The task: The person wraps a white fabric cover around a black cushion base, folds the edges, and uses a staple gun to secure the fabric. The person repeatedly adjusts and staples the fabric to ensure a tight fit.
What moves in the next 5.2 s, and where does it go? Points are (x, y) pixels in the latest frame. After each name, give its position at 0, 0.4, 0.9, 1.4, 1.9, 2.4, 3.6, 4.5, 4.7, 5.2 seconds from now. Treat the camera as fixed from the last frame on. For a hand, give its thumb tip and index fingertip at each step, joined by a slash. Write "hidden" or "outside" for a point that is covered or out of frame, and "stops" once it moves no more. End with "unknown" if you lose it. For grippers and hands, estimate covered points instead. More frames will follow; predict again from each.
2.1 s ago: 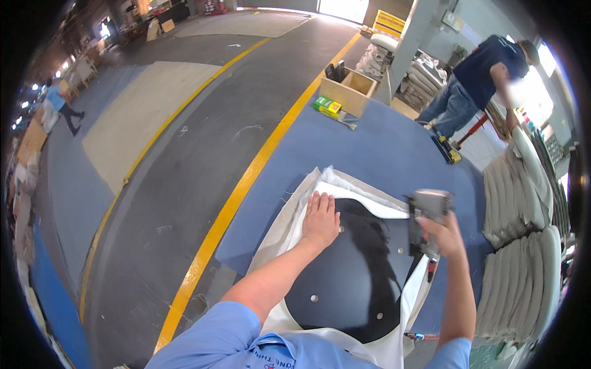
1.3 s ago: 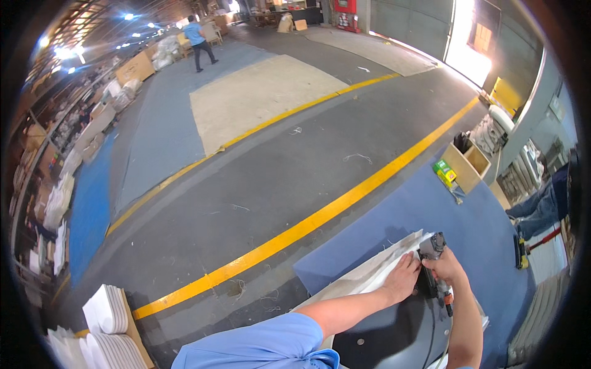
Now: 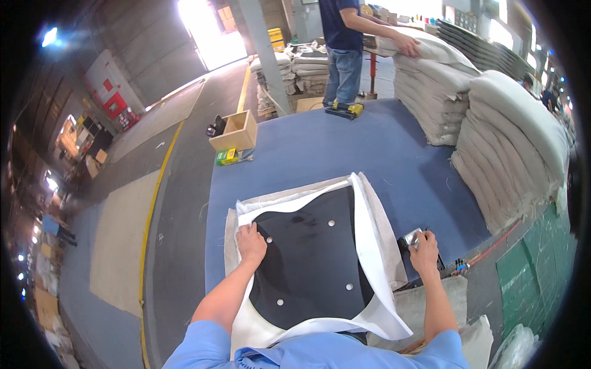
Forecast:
silver pneumatic staple gun: (417, 245) (420, 254) (420, 254) (420, 254) (420, 254) (420, 254) (422, 244) (358, 188) (345, 188) (342, 194)
black cushion base with white fabric cover: (305, 258) (309, 259) (306, 268) (305, 265) (306, 265) (307, 265) (313, 264) (313, 265) (313, 268) (324, 259)
left hand: (259, 233)/(254, 222) (323, 193)/(320, 181) (342, 188)/(338, 188) (341, 181)/(340, 183) (343, 182)/(342, 183) (349, 199)/(350, 198) (344, 212)/(343, 197) (342, 210)/(343, 196) (341, 211)/(340, 197) (347, 211)/(342, 193)
right hand: (411, 248)/(419, 230) (353, 196)/(365, 183) (361, 188)/(361, 185) (358, 188)/(358, 183) (359, 183)/(358, 179) (357, 184)/(357, 179) (425, 249)/(430, 247) (366, 198)/(370, 195) (355, 197)/(358, 192) (362, 194)/(362, 188)

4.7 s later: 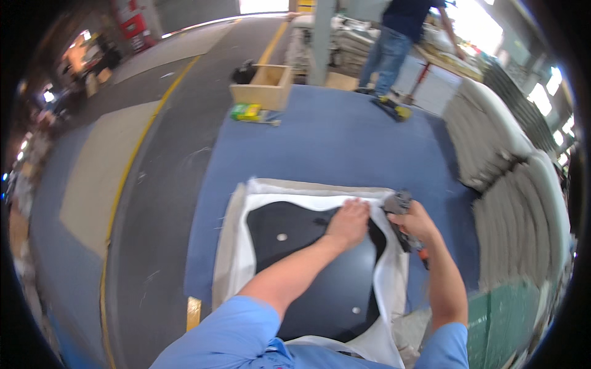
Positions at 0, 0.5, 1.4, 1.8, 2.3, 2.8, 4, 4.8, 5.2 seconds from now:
silver pneumatic staple gun: (401, 218) (396, 225) (422, 307) (422, 307) (422, 307) (422, 307) hidden hidden hidden
black cushion base with white fabric cover: (314, 272) (326, 264) (311, 271) (316, 263) (315, 265) (317, 265) (312, 272) stops
left hand: (364, 222)/(368, 206) (370, 224)/(371, 203) (217, 237)/(216, 226) (231, 266)/(226, 263) (230, 264)/(230, 268) (233, 267)/(232, 272) (255, 184)/(257, 186) (257, 181)/(264, 186) (257, 180)/(262, 185)
right hand: (389, 217)/(391, 211) (394, 214)/(395, 208) (415, 256)/(422, 242) (381, 227)/(388, 222) (381, 233)/(387, 226) (385, 239)/(394, 233) (268, 185)/(271, 181) (262, 172)/(264, 175) (272, 184)/(272, 182)

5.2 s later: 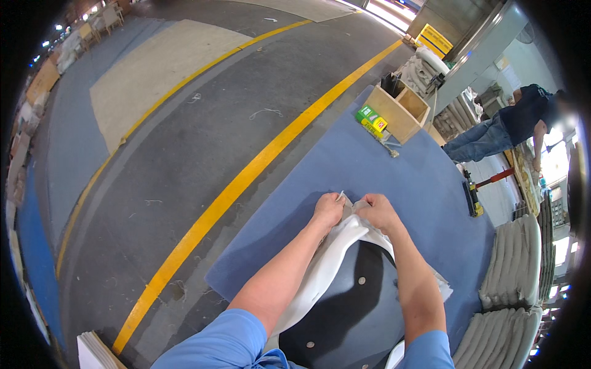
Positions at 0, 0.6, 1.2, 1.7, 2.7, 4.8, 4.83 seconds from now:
left hand: (344, 196)/(343, 202) (345, 195)/(343, 201) (344, 196)/(344, 201) (345, 196)/(346, 201) (345, 196)/(345, 201) (337, 214)/(336, 211) (338, 214)/(337, 212)

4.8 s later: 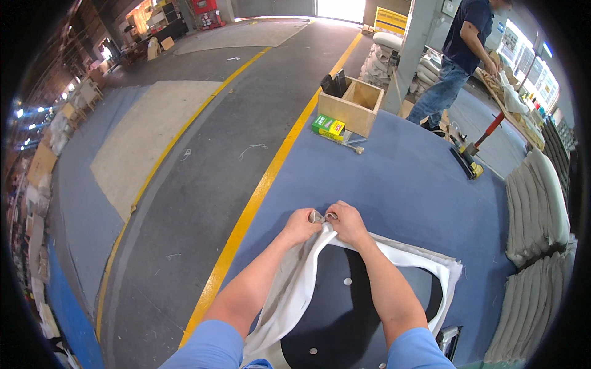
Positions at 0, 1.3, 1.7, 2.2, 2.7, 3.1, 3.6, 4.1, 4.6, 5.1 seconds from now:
left hand: (320, 225)/(319, 223) (319, 225)/(308, 211) (320, 225)/(321, 221) (326, 222)/(320, 219) (319, 227)/(322, 221) (319, 235)/(325, 226) (320, 242)/(325, 232) (321, 243)/(322, 235) (323, 241)/(326, 228) (325, 243)/(328, 234)
right hand: (329, 216)/(329, 214) (325, 217)/(324, 214) (330, 219)/(327, 215) (330, 218)/(329, 216) (337, 223)/(334, 221) (346, 232)/(336, 227) (347, 234)/(335, 226) (344, 232)/(332, 227) (342, 233)/(333, 227) (343, 235)/(337, 229)

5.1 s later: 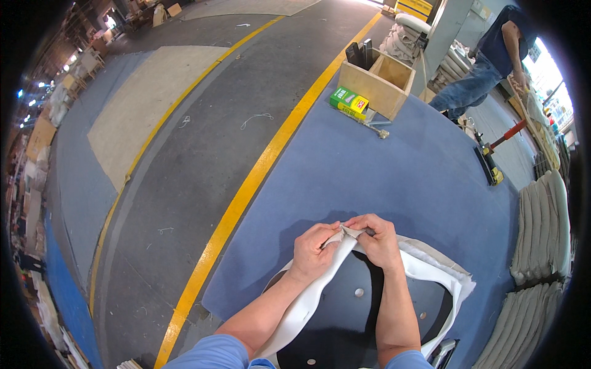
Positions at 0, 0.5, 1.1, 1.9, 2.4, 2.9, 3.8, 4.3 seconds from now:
silver pneumatic staple gun: (444, 354) (444, 354) (444, 354) (444, 354) (444, 354) (452, 357) (369, 241) (366, 242)
left hand: (335, 240)/(339, 230) (339, 246)/(345, 233) (330, 220)/(336, 223) (336, 213)/(334, 216) (343, 212)/(341, 211) (355, 220)/(353, 215) stops
right hand: (355, 233)/(351, 226) (350, 234)/(348, 231) (350, 240)/(348, 237) (343, 234)/(338, 232) (449, 343)/(455, 341) (455, 345)/(466, 341) (357, 233)/(361, 225) (354, 237)/(358, 225)

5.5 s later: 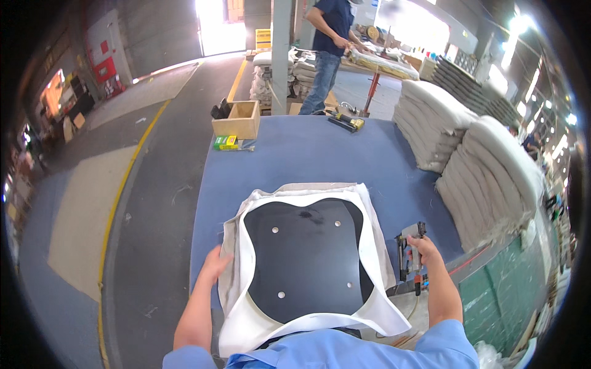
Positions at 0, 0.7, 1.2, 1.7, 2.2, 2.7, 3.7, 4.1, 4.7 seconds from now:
black cushion base with white fabric cover: (305, 258) (298, 253) (303, 255) (308, 253) (286, 266) (286, 266) (289, 258) (292, 254) (288, 257)
left hand: (233, 253)/(230, 246) (232, 327)/(235, 325) (228, 315)/(237, 311) (184, 311)/(195, 303) (185, 320)/(181, 317) (314, 185)/(312, 179) (333, 187)/(326, 192) (333, 201)/(322, 189) (325, 190)/(324, 193)
right hand: (405, 235)/(407, 236) (372, 295)/(379, 284) (375, 301)/(372, 295) (383, 300)/(381, 288) (369, 326)/(370, 325) (354, 201)/(352, 205) (339, 193)/(337, 195) stops

